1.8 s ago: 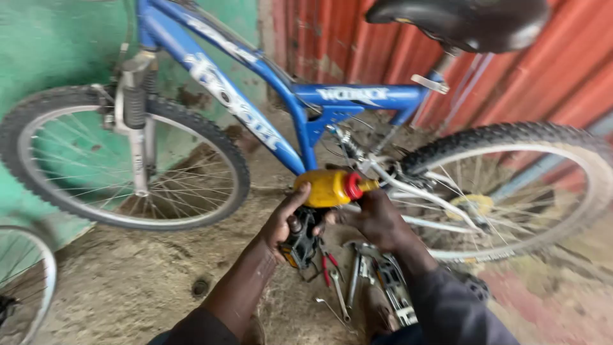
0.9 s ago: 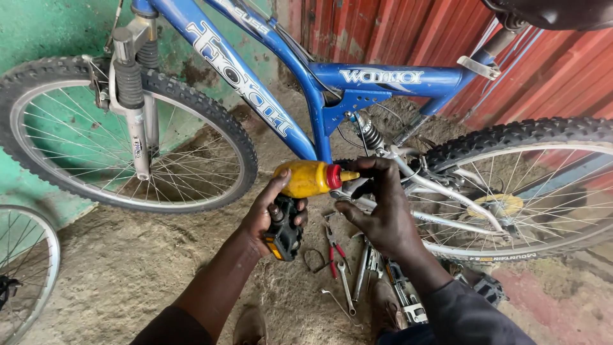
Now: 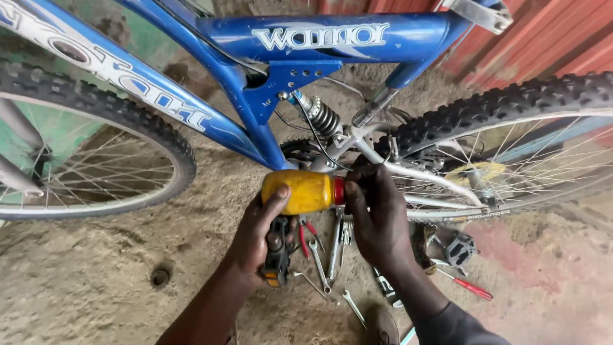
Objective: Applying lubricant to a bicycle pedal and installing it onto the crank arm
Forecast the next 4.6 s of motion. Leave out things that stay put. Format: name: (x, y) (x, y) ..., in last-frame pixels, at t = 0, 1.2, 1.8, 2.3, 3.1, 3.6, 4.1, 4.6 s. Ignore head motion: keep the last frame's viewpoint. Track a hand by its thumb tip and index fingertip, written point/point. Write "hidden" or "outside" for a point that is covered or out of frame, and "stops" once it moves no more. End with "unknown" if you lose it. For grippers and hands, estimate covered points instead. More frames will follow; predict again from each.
yellow oil bottle with red cap: (304, 192) (429, 199) (381, 199) (371, 198) (368, 198) (368, 200) (366, 201) (370, 194)
black bicycle pedal with orange reflectors: (277, 251) (287, 234) (299, 245) (299, 252) stops
left hand: (285, 189)/(292, 199) (292, 237)/(279, 221) (304, 236)/(291, 225) (308, 242)/(293, 232) stops
right hand: (352, 182)/(350, 182) (475, 205)/(453, 170) (366, 208)/(408, 162) (348, 206)/(396, 159) (343, 208)/(393, 159) (338, 212)/(391, 159) (337, 212)/(388, 159) (348, 201)/(392, 156)

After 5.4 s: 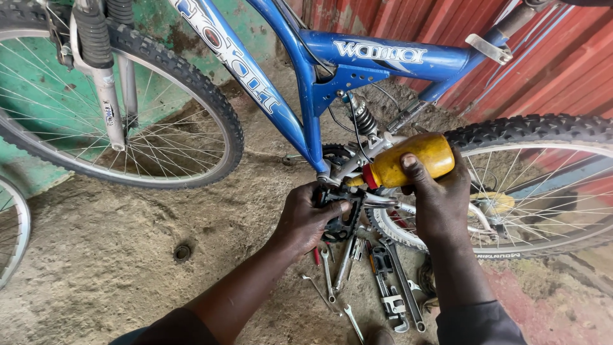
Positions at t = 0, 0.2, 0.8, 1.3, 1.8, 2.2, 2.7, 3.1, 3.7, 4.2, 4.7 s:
yellow oil bottle with red cap: (409, 161) (407, 161) (405, 162) (411, 163) (417, 162) (420, 161) (422, 161) (424, 160) (420, 161) stops
black bicycle pedal with orange reflectors: (341, 211) (342, 211) (340, 211) (341, 210) (346, 205) (347, 207) (354, 212) (351, 239) (341, 242) (343, 246) (350, 243)
left hand: (347, 205)/(340, 196) (349, 205)/(343, 195) (348, 204)/(341, 194) (347, 204)/(336, 198) (345, 209)/(335, 195) (348, 213)/(338, 196) (346, 215)/(345, 198) (352, 218)/(362, 210) (340, 224)/(352, 218) (346, 226)/(357, 230) (327, 219)/(330, 232)
right hand: (404, 152)/(420, 154) (400, 155)/(423, 147) (394, 158)/(421, 143) (416, 149)/(416, 161) (428, 146)/(422, 159) (431, 145)/(425, 156) (436, 141)/(426, 154) (438, 142)/(427, 155) (434, 144)/(423, 157) stops

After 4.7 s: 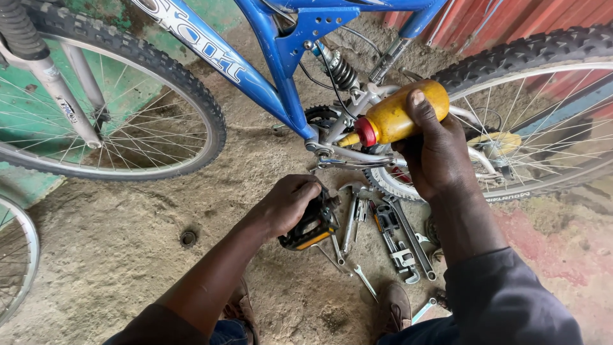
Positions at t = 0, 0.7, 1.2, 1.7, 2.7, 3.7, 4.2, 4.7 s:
yellow oil bottle with red cap: (402, 114) (450, 100) (473, 95) (507, 135) (524, 138) (436, 127) (476, 141) (491, 134)
black bicycle pedal with orange reflectors: (310, 223) (325, 208) (335, 220) (392, 215) (409, 207) stops
left hand: (314, 190)/(320, 202) (312, 192)/(308, 190) (321, 211)/(320, 208) (387, 223)/(383, 221) (400, 207)/(392, 206) (290, 276)/(291, 272) (339, 252)/(340, 250) (391, 214)/(378, 204)
right hand: (413, 90)/(407, 108) (479, 80)/(453, 83) (510, 72)/(478, 80) (544, 118)/(514, 119) (564, 122)/(525, 124) (470, 106)/(441, 112) (508, 121)/(477, 131) (526, 115)/(488, 127)

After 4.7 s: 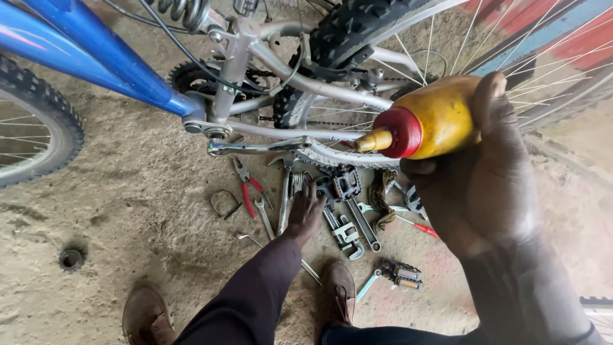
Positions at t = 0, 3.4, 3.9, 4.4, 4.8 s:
yellow oil bottle with red cap: (433, 119) hidden (89, 250) (156, 235) (316, 122)
black bicycle pedal with orange reflectors: (346, 182) (360, 169) (356, 196) stops
black bicycle pedal with orange reflectors: (325, 189) hidden (138, 207) outside (60, 286)
right hand: (500, 81)/(427, 101) (338, 173)/(373, 161) (294, 229)/(285, 198) outside/(190, 195) (421, 190)/(340, 105)

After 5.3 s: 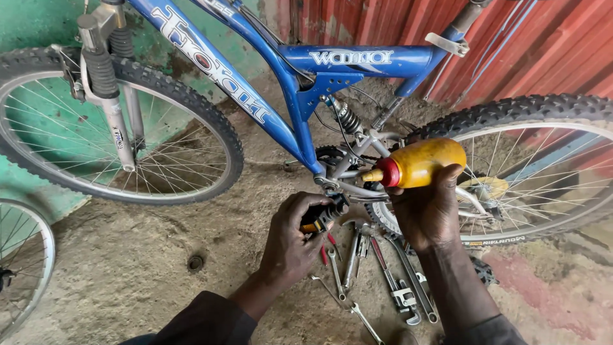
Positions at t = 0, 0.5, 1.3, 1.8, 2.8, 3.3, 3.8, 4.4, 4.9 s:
yellow oil bottle with red cap: (422, 163) (418, 169) (382, 200) (366, 195) (395, 190) (427, 168) (422, 170) (413, 173) (411, 173)
black bicycle pedal with orange reflectors: (322, 215) (322, 215) (339, 229) (344, 234) (348, 216) (349, 217) (348, 219) stops
left hand: (330, 226)/(328, 203) (322, 227)/(327, 202) (334, 206)/(335, 201) (341, 218)/(339, 212) (359, 231)/(338, 205) (342, 230)/(339, 217) (343, 228)/(337, 215) (349, 231)/(338, 217) (354, 230)/(342, 219)
right hand: (460, 170)/(416, 144) (456, 169)/(410, 149) (419, 189)/(380, 186) (386, 167)/(356, 189) (430, 176)/(388, 182) (459, 158)/(423, 158) (420, 164)/(430, 159) (405, 169)/(422, 158) (405, 168)/(422, 159)

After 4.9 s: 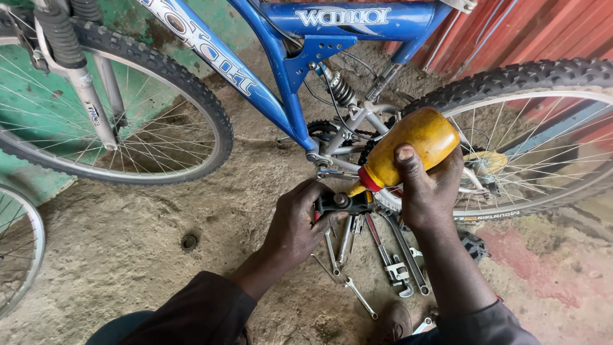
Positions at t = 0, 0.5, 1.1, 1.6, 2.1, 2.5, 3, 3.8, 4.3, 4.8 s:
right hand: (404, 144)/(423, 134) (409, 144)/(424, 133) (405, 146)/(423, 128) (415, 143)/(425, 131) (430, 135)/(422, 129) (428, 136)/(419, 128) (424, 140)/(416, 129) (407, 149)/(412, 133) (402, 153)/(412, 135) (401, 154)/(411, 137)

